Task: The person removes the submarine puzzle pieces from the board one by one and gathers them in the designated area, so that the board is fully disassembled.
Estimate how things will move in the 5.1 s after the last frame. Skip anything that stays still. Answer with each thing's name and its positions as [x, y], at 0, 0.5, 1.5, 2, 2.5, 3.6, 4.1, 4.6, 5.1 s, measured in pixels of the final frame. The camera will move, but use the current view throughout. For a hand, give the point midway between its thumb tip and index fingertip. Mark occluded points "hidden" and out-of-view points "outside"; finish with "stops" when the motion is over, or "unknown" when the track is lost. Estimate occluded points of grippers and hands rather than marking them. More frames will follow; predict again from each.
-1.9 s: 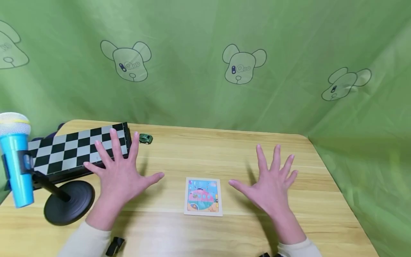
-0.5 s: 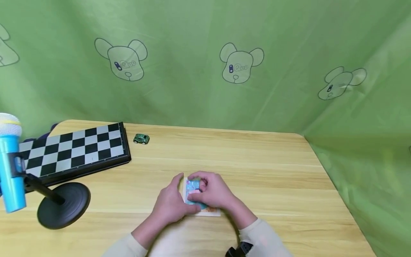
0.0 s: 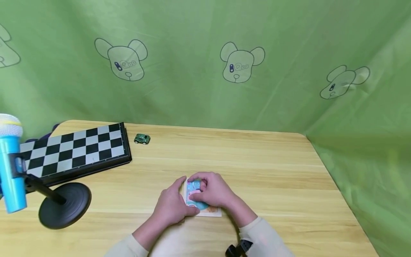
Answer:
light blue corner puzzle piece: [191, 186] [191, 186] [193, 185] [192, 184] [192, 184] [197, 186] [199, 187] [212, 187] [226, 185]
right hand: [200, 188] [200, 188] [201, 186] [205, 184] [205, 185] [206, 187] [212, 188] [225, 187] [237, 186]

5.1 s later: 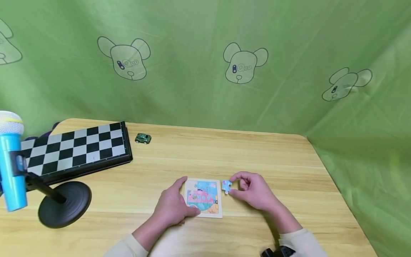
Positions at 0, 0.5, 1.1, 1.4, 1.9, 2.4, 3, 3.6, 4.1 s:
right hand: [239, 187] [243, 186] [243, 186] [241, 185] [229, 185] [217, 186] stops

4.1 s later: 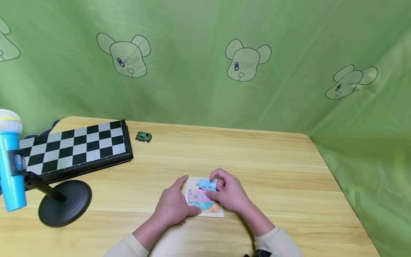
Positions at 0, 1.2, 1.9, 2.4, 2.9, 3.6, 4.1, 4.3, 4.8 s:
light blue edge puzzle piece: [205, 183] [208, 186] [229, 184] [240, 184] [244, 184] stops
right hand: [218, 187] [221, 187] [242, 185] [252, 186] [257, 186] [258, 185] [252, 185] [245, 186] [225, 190]

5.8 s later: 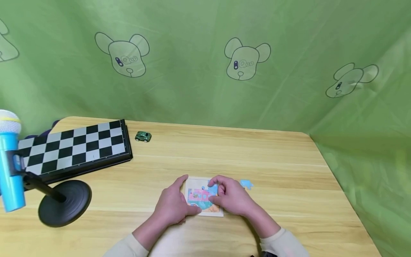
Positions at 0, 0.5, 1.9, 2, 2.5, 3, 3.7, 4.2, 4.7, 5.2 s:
blue and pink corner puzzle piece: [213, 188] [211, 186] [218, 186] [222, 185] [241, 182] [255, 183] [259, 185] stops
right hand: [219, 192] [218, 192] [229, 188] [232, 188] [251, 184] [264, 185] [268, 185] [268, 186] [259, 185] [236, 184]

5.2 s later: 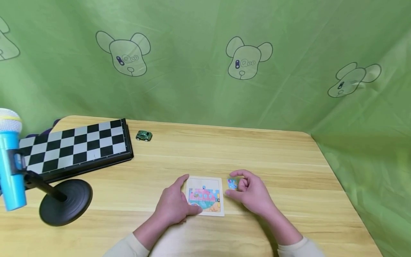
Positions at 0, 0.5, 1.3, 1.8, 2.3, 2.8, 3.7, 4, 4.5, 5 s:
right hand: [237, 184] [216, 185] [208, 192] [207, 194] stops

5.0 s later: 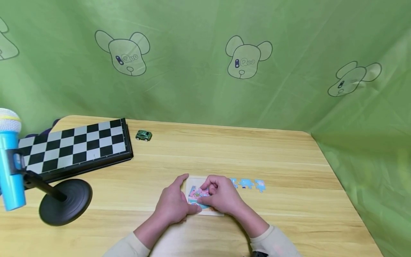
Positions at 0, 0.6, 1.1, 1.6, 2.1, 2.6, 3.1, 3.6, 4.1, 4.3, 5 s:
pink submarine tail puzzle piece: [195, 192] [193, 194] [196, 193] [209, 194] [224, 195] [233, 198] [236, 198] [233, 196] [233, 196] hidden hidden
right hand: [209, 195] [206, 195] [209, 193] [222, 195] [236, 196] [244, 198] [246, 198] [246, 198] [233, 193] [223, 192] [213, 195]

